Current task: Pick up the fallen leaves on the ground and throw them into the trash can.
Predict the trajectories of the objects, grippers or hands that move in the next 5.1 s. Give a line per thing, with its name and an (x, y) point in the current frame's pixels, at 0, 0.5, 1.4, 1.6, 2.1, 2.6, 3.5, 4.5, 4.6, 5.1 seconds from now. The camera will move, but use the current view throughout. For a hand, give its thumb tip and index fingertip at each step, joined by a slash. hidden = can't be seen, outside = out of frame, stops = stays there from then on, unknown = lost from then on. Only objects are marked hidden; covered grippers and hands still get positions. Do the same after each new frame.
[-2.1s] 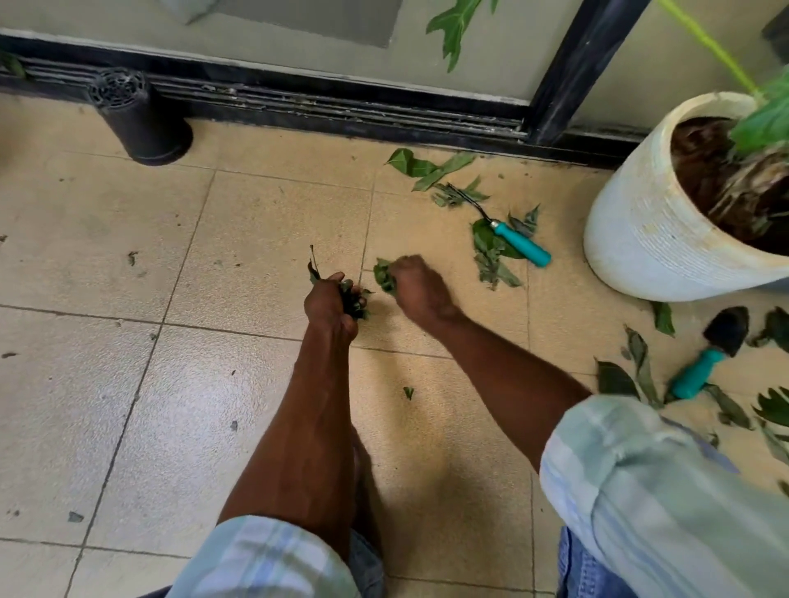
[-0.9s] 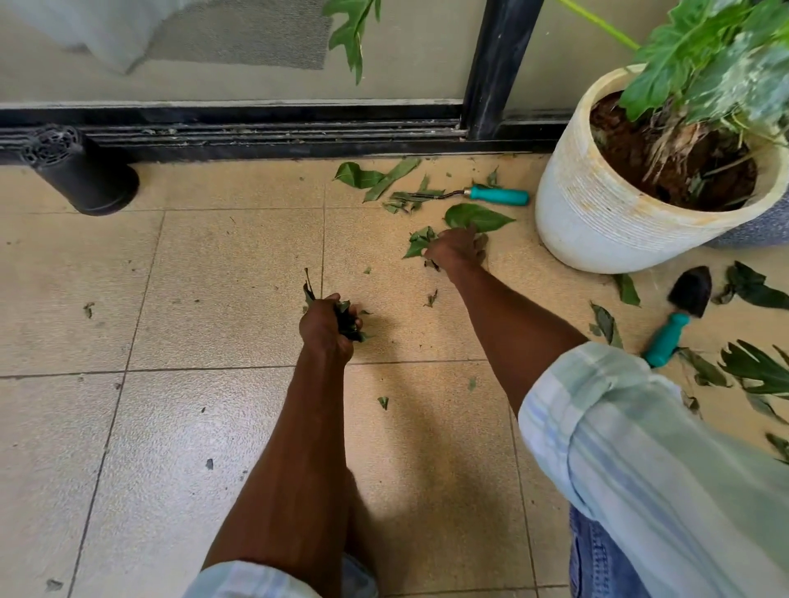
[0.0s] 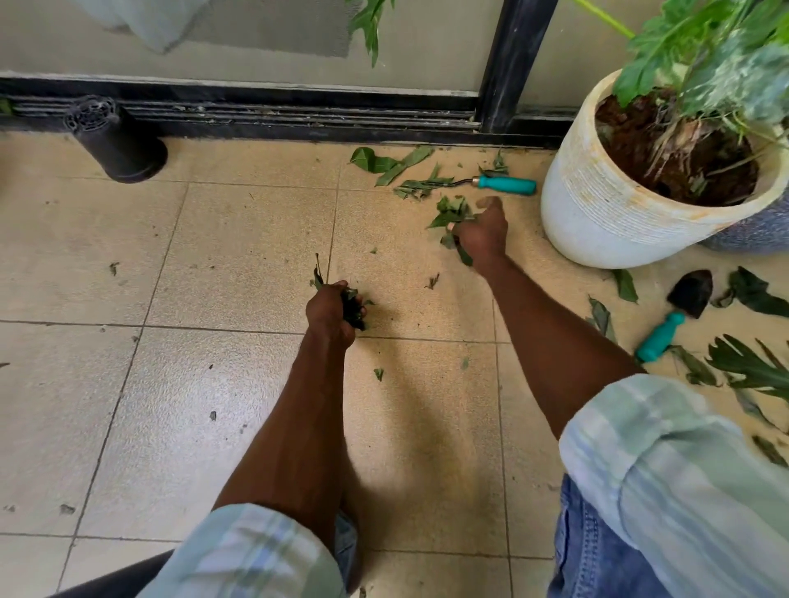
bunch of dark green leaves with a stem: (346, 305) (361, 320) (374, 233) (391, 217) (408, 223) (384, 230) (338, 249) (302, 251) stops
teal-handled weeder: (491, 184) (491, 184) (491, 184) (491, 184) (469, 207) (385, 311) stops
handful of crumpled green leaves: (454, 217) (404, 318) hidden hidden hidden hidden hidden hidden hidden hidden
handful of pale green leaves: (394, 164) (394, 164) (394, 164) (394, 164) (394, 164) (394, 164) (394, 164) (378, 170) (376, 169) (372, 187)
left hand: (346, 291)/(350, 287) (363, 302)/(357, 293) (372, 220)/(372, 213) (392, 207)/(393, 198) (413, 214)/(413, 210) (389, 219)/(392, 214) (341, 236)/(343, 233) (304, 238)/(303, 235) stops
right hand: (459, 228)/(471, 207) (426, 316)/(410, 311) (388, 217)/(389, 205) (450, 207)/(450, 203) (478, 211)/(482, 212) (475, 208)/(476, 201) (407, 216)/(411, 212) (390, 176)/(391, 168) (387, 162)/(393, 150) (383, 198)/(378, 170)

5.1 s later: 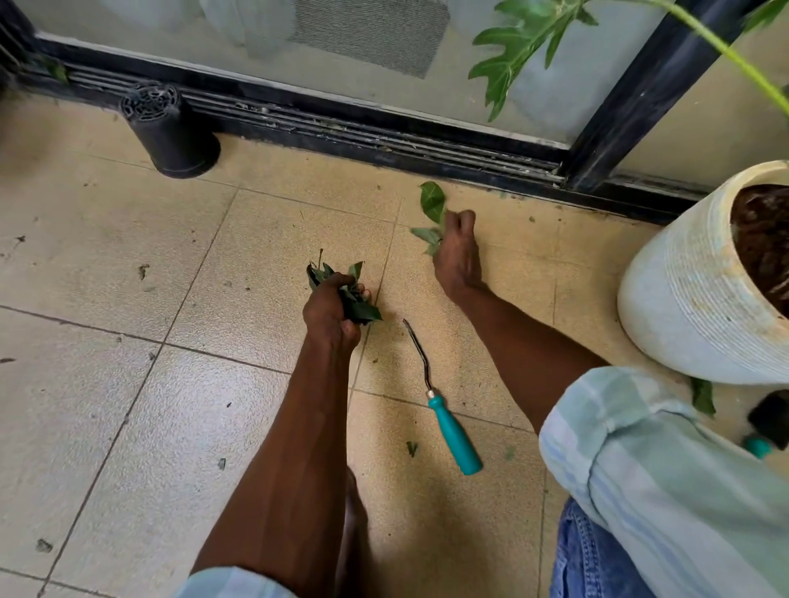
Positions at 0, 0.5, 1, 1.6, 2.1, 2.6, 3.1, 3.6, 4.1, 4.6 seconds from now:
bunch of dark green leaves with a stem: (349, 296) (333, 306) (310, 305) (272, 339) hidden hidden hidden hidden outside outside
handful of pale green leaves: (433, 228) (411, 224) (370, 219) (378, 255) hidden hidden hidden hidden hidden hidden
left hand: (354, 280)/(355, 277) (335, 291)/(334, 288) (313, 290)/(311, 284) (284, 326)/(263, 302) unknown
right hand: (446, 246)/(446, 215) (423, 219)/(422, 204) (375, 211)/(372, 209) (391, 281)/(389, 256) unknown

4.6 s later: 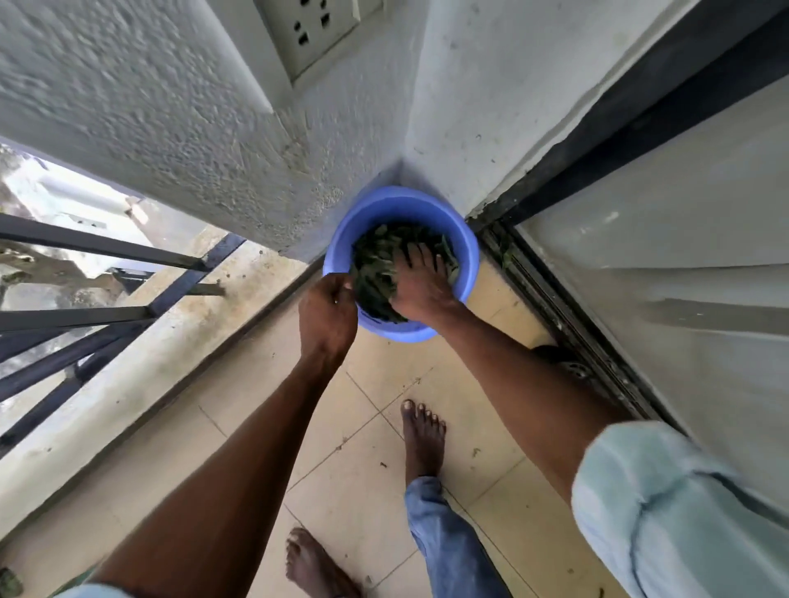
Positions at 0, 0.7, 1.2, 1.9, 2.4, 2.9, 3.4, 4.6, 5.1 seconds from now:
left hand: (344, 285)/(358, 287) (502, 287)/(513, 282) (439, 268)/(451, 264) outside/(353, 554) unknown
right hand: (396, 292)/(397, 248) (491, 283)/(494, 249) (522, 271)/(516, 253) outside/(457, 526) unknown

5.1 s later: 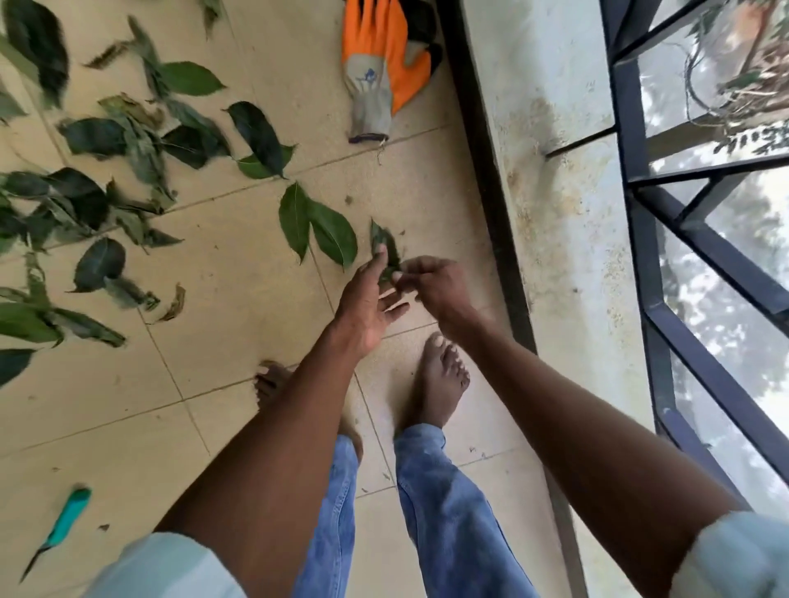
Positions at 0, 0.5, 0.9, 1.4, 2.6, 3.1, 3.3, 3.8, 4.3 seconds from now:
bunch of dark crushed leaves: (388, 256) (307, 297) (291, 308) (262, 312) (169, 279) (205, 248) (232, 245) (229, 259) (223, 279)
left hand: (389, 254)/(398, 263) (307, 305)/(310, 282) (291, 316)/(294, 296) (261, 317)/(267, 300) (137, 251)/(163, 248) (197, 252)/(193, 231) (222, 248)/(217, 227) (221, 261)/(213, 241) (213, 278)/(207, 262)
right hand: (399, 279)/(397, 278) (382, 283)/(368, 241) (363, 269)/(356, 268) (337, 273)/(328, 262) (167, 276)/(179, 267) (244, 138)/(244, 120) (257, 153)/(232, 120) (266, 167)/(261, 165) (272, 223)/(256, 216)

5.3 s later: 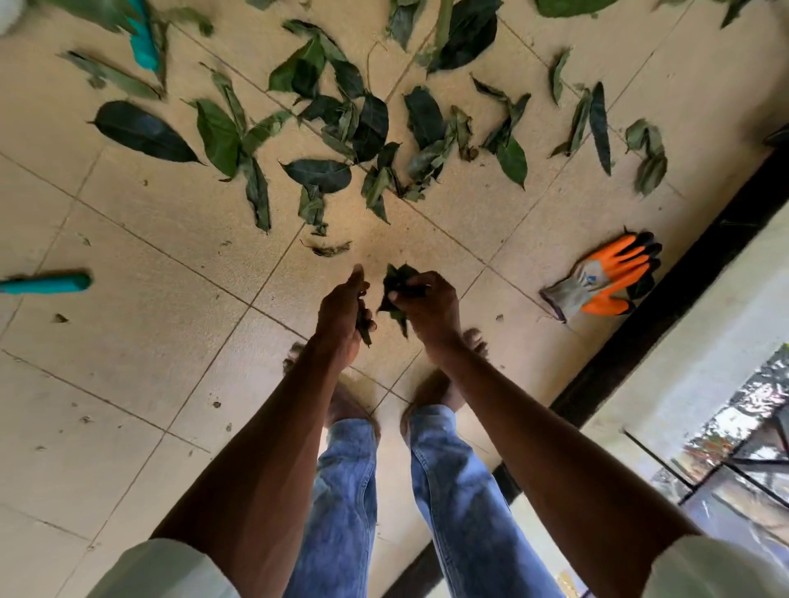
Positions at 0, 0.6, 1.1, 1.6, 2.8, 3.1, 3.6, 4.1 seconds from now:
bunch of dark crushed leaves: (364, 318) (340, 262) (376, 248) (381, 244) (410, 244) (409, 246) (360, 269) (338, 287)
handful of mixed green leaves: hidden hidden (425, 135) (444, 171) (491, 168) (482, 167) (408, 242) (393, 231)
left hand: (364, 274)/(375, 288) (336, 253)/(341, 244) (373, 248)/(369, 228) (379, 235)/(374, 220) (410, 235)/(405, 220) (409, 239)/(407, 224) (350, 264)/(349, 251) (328, 281)/(324, 269)
right hand: (392, 295)/(406, 284) (354, 280)/(344, 268) (430, 161)/(423, 101) (457, 173)/(452, 170) (492, 177)/(488, 168) (491, 180)/(488, 153) (414, 239)/(410, 236) (403, 235)/(395, 211)

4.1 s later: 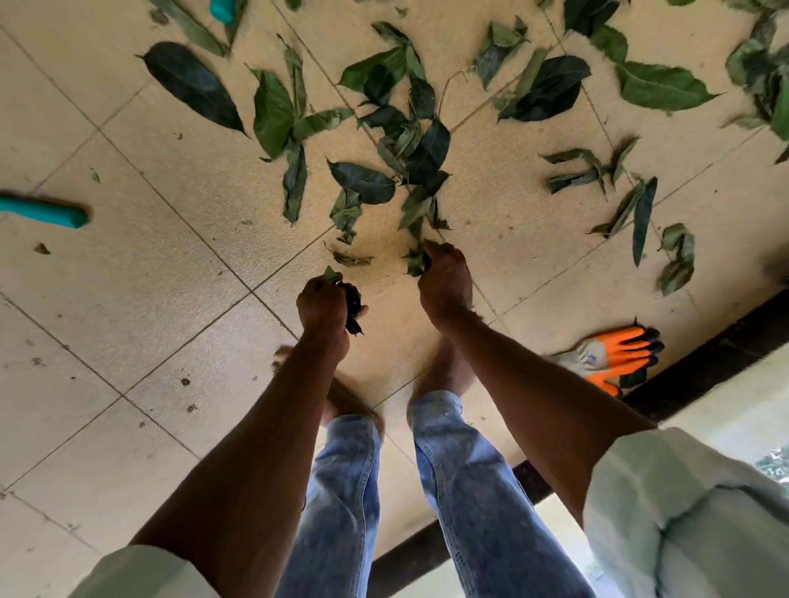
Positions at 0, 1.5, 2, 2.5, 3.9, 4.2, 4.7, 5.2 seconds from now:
bunch of dark crushed leaves: (349, 302) (342, 304) (314, 312) (296, 317) (292, 311) (268, 331) hidden hidden
handful of mixed green leaves: (419, 260) (413, 216) (377, 283) (340, 297) (340, 223) (348, 261) hidden hidden
left hand: (342, 294)/(340, 279) (338, 297)/(334, 279) (307, 309)/(304, 289) (291, 315)/(286, 295) (286, 307)/(280, 288) (260, 323)/(255, 300) unknown
right hand: (428, 268)/(426, 241) (417, 231)/(411, 219) (382, 287)/(379, 258) (352, 303)/(341, 283) (348, 243)/(347, 226) (365, 273)/(365, 257) unknown

